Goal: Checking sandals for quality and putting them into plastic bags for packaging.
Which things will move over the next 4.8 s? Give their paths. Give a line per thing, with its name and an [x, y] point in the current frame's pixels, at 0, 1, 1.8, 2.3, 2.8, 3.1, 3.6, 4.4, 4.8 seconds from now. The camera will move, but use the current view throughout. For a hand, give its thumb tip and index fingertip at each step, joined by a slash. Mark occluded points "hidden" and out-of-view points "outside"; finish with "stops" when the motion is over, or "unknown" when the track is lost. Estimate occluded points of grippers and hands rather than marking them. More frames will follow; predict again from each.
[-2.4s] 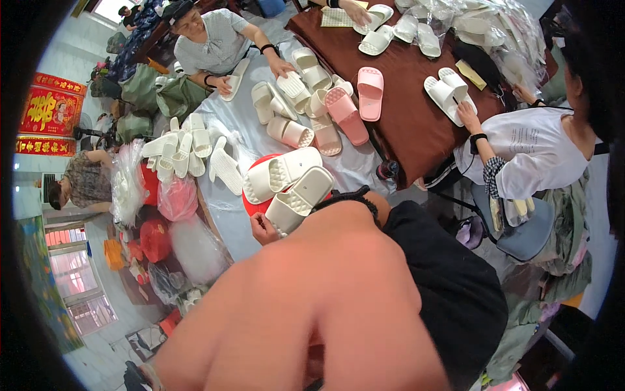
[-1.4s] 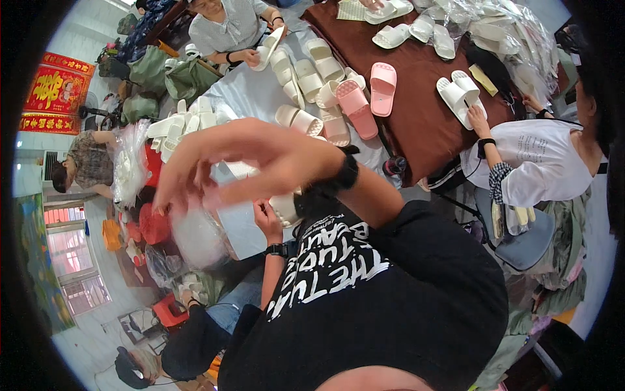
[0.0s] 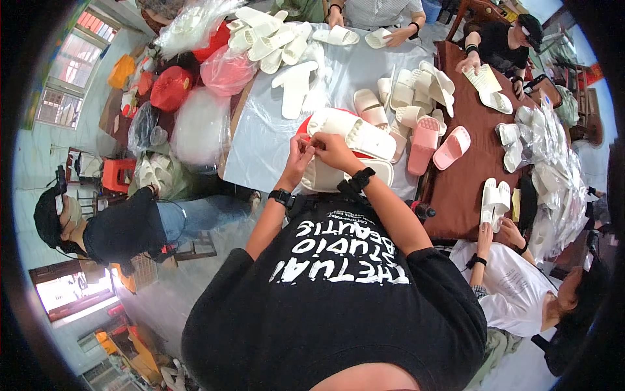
left hand: [312, 147]/[307, 135] [306, 145]/[311, 144] [306, 147]/[309, 145] [307, 147]/[309, 146] [308, 148]/[310, 146] [308, 149]/[310, 147] [309, 150]/[310, 150] stops

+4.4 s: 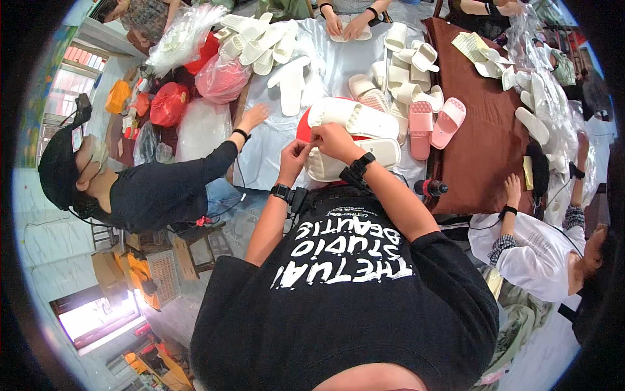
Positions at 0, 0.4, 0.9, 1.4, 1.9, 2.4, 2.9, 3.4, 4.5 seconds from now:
white slide sandal: [355, 118] [355, 118] [355, 118] [355, 118] [355, 118] [343, 116] [341, 116] [338, 124] [274, 157]
white slide sandal: [352, 160] [352, 160] [352, 160] [352, 160] [352, 160] [343, 159] [349, 161] [335, 160] [273, 187]
left hand: [311, 145]/[310, 148] [310, 145]/[311, 146] [307, 144]/[309, 144] [308, 146]/[308, 146] [307, 143]/[308, 144] [314, 139]/[311, 132] [350, 149]/[357, 124] [322, 149]/[329, 127] [266, 156]/[265, 153]
right hand: [316, 144]/[315, 141] [315, 143]/[315, 140] [315, 142]/[315, 139] [316, 145]/[316, 141] [314, 137]/[313, 134] [362, 125]/[361, 119] [359, 131]/[358, 121] [374, 123]/[373, 117] [397, 128]/[395, 130]

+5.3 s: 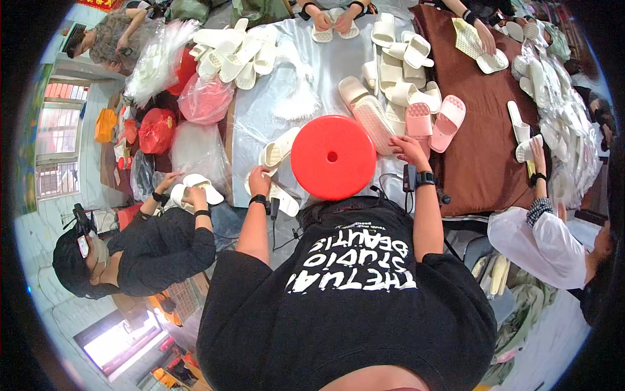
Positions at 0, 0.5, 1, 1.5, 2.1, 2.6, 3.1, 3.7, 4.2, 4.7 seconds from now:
white slide sandal: [274, 195] [268, 189] [271, 186] [281, 180] [286, 190] [304, 227] stops
white slide sandal: hidden hidden hidden hidden [375, 121] [386, 118] [349, 138] [346, 150] [346, 150] [354, 148]
white slide sandal: hidden hidden hidden hidden [369, 123] [378, 121] [341, 142] [330, 155] stops
left hand: [266, 175]/[266, 171] [286, 193]/[275, 180] [283, 195]/[266, 181] [279, 196]/[257, 190] [279, 199]/[265, 198] [265, 179]/[263, 178] [301, 135]/[291, 116] [337, 169]/[320, 137] stops
right hand: [393, 137]/[390, 139] [403, 142]/[399, 144] [398, 147]/[399, 147] [386, 147]/[398, 133] [376, 146]/[388, 138] [389, 145]/[395, 126] [373, 150]/[366, 128] [361, 171]/[359, 132] [364, 169]/[362, 133] [369, 169]/[370, 131]

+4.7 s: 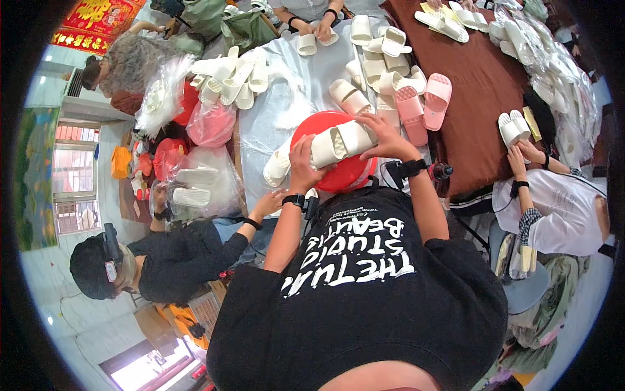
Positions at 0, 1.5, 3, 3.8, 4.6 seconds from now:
white slide sandal: [347, 140] [337, 141] [332, 143] [336, 142] [336, 147]
white slide sandal: [328, 148] [304, 134] [306, 137] [310, 126] [317, 124]
left hand: [336, 166]/[316, 137] [328, 161]/[292, 144] [339, 156]/[308, 133] [340, 156]/[309, 133] [342, 158]/[318, 132]
right hand: [366, 157]/[358, 121] [351, 159]/[358, 149] [346, 156]/[355, 152] [348, 157]/[356, 153] [320, 126]/[321, 123]

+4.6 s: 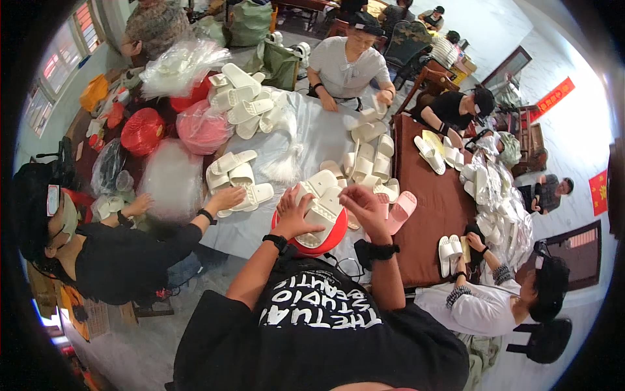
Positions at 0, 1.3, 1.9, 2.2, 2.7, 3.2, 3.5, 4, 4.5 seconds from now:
right hand: [342, 200]/[342, 197] [336, 247]/[307, 262] [310, 216]/[313, 214] stops

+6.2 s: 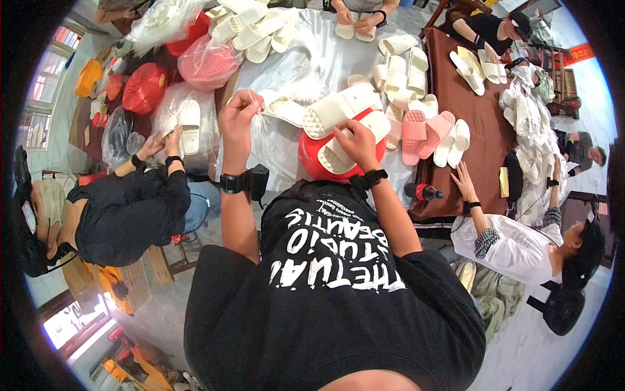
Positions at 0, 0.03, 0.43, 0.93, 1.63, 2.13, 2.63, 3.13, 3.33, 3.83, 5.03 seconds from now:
bunch of clear plastic ties: [260, 122] [260, 123] [257, 126] [265, 143] [302, 119] [328, 99] [316, 80] [307, 90] [310, 89] [364, 77] hidden
left hand: [253, 104]/[251, 108] [254, 104]/[251, 108] [242, 108]/[242, 110] [232, 178]/[235, 165] [288, 207]/[285, 202] [247, 164]/[251, 152] [308, 104]/[316, 103] [284, 97]/[297, 104] [291, 101]/[301, 109] [290, 116]/[297, 123] [241, 96]/[249, 99]
right hand: [336, 131]/[341, 129] [336, 131]/[341, 130] [337, 131]/[340, 129] [303, 102]/[300, 107] [329, 83]/[303, 88] [333, 90]/[322, 100] [302, 122]/[299, 116] [315, 115]/[314, 110] [322, 110]/[321, 104] [408, 85]/[401, 86] [455, 102]/[449, 98]

